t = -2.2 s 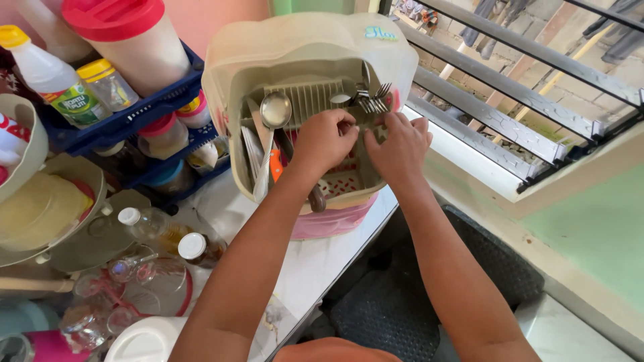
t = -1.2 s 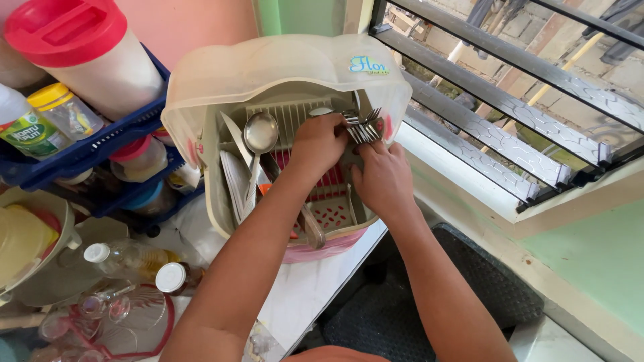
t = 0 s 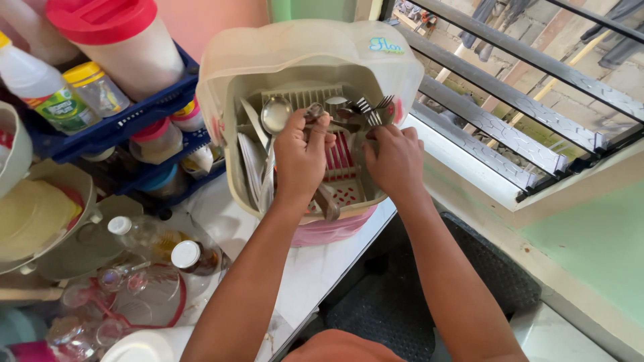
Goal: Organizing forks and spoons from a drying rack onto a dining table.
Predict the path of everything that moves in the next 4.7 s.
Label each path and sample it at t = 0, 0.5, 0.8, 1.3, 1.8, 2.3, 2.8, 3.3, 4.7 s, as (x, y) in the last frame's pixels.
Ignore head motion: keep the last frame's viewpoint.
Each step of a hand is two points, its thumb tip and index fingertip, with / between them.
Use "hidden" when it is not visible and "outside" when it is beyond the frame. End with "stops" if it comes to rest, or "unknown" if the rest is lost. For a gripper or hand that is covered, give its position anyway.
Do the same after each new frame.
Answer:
metal fork: (330, 121) (320, 154) (310, 181) (329, 251) (323, 291) (324, 321) outside outside outside
left hand: (326, 118)/(327, 118) (306, 147)/(311, 150) (294, 169)/(301, 178) (329, 262)/(333, 270) (333, 319)/(336, 324) (331, 347)/(335, 349) outside outside outside
right hand: (366, 145)/(371, 137) (375, 171)/(371, 163) (368, 219)/(364, 210) (357, 293)/(350, 289) (348, 333)/(340, 326) outside/(336, 360) outside outside outside

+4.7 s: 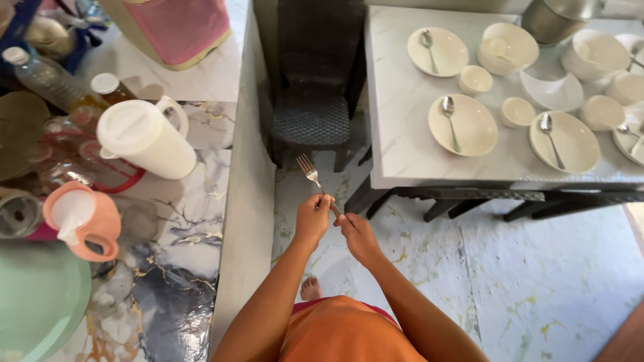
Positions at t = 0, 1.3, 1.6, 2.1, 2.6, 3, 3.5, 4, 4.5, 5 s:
metal fork: (322, 191) (454, 271) (472, 283) (512, 283) (567, 283) (638, 293) outside outside outside outside
left hand: (327, 196)/(334, 202) (459, 281)/(460, 290) (476, 293)/(476, 298) (512, 298)/(514, 300) (567, 298)/(566, 302) (637, 308)/(635, 312) outside outside outside outside
right hand: (342, 217)/(336, 227) (461, 305)/(447, 311) (471, 316)/(457, 320) (500, 313)/(488, 320) (551, 311)/(538, 319) (624, 323)/(611, 331) outside/(643, 302) outside outside outside

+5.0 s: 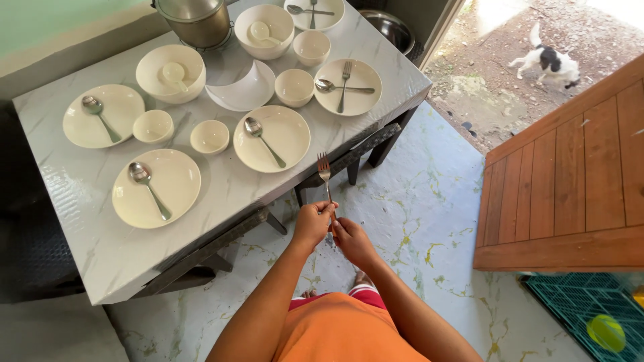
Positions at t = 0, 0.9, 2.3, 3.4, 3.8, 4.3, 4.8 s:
metal fork: (329, 193) (327, 159) (255, 109) (220, 111) (221, 111) (221, 114) (222, 118)
metal spoon: (264, 142) (264, 142) (264, 142) (264, 142) (264, 142) (249, 147) (252, 145)
left hand: (332, 205)/(338, 207) (335, 168)/(339, 169) (263, 112)/(267, 118) (225, 116)/(230, 119) (225, 116)/(228, 118) (225, 119)/(228, 120) (227, 123)/(230, 124)
right hand: (334, 222)/(330, 232) (342, 182)/(342, 194) (272, 126)/(275, 132) (243, 124)/(250, 123) (230, 114)/(232, 119) (241, 135)/(247, 128) (252, 123)/(252, 121)

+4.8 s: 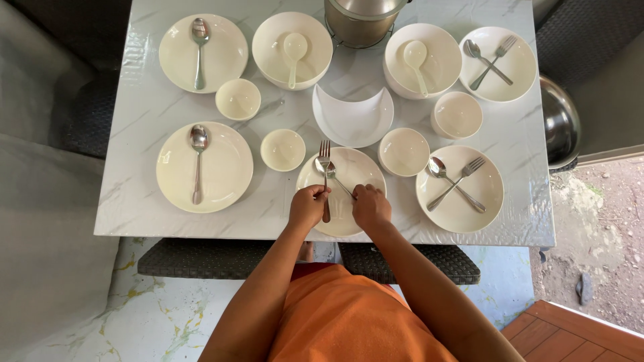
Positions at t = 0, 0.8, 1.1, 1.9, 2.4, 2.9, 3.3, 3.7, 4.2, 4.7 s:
metal fork: (326, 181) (328, 182) (341, 182) (343, 184) (343, 182) (343, 181) (346, 179) (346, 178) (348, 173) (331, 163)
metal spoon: (341, 184) (338, 181) (338, 179) (341, 182) (339, 187) (345, 181) (344, 180) (345, 179) (347, 174) (332, 155)
right hand: (355, 201)/(356, 197) (353, 188)/(353, 185) (346, 183)/(345, 188) (356, 193)/(362, 189) (351, 199)/(360, 198) (355, 198)/(361, 196) (356, 203)/(361, 197) (356, 202)/(364, 196) (356, 203)/(365, 196) (354, 209)/(365, 201)

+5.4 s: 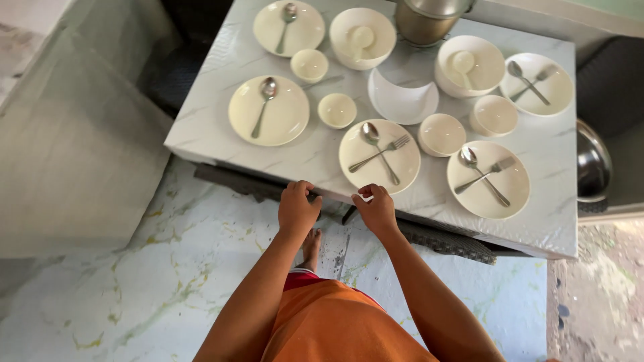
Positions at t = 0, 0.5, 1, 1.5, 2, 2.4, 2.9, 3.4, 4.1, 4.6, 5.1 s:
left hand: (319, 199)/(311, 189) (241, 218)/(229, 211) (133, 237)/(121, 232) (72, 239)/(63, 237) (27, 196)/(20, 195) (11, 165)/(6, 166) outside outside outside outside outside
right hand: (354, 196)/(362, 193) (276, 205)/(283, 204) (178, 215)/(187, 212) (110, 214)/(123, 210) (80, 181)/(94, 177) (35, 132)/(49, 129) outside/(2, 94) outside/(13, 66) (4, 16)/(17, 19) outside outside

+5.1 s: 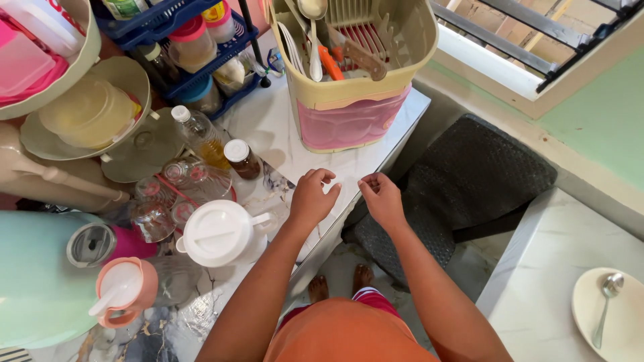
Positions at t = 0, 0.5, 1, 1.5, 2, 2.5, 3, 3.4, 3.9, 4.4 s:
metal fork: hidden hidden hidden hidden hidden hidden outside outside outside (376, 6)
left hand: (339, 187)/(333, 178) (353, 124)/(346, 115) (375, 35)/(369, 26) (396, 8)/(390, 9) (396, 13)/(395, 7) outside outside outside outside outside/(370, 6)
right hand: (360, 182)/(364, 183) (381, 115)/(385, 117) (410, 27)/(415, 30) (403, 10)/(413, 14) (406, 11)/(416, 16) (409, 7)/outside (410, 12)/(418, 15) (412, 14)/(421, 11) (410, 8)/outside (401, 18)/(414, 16)

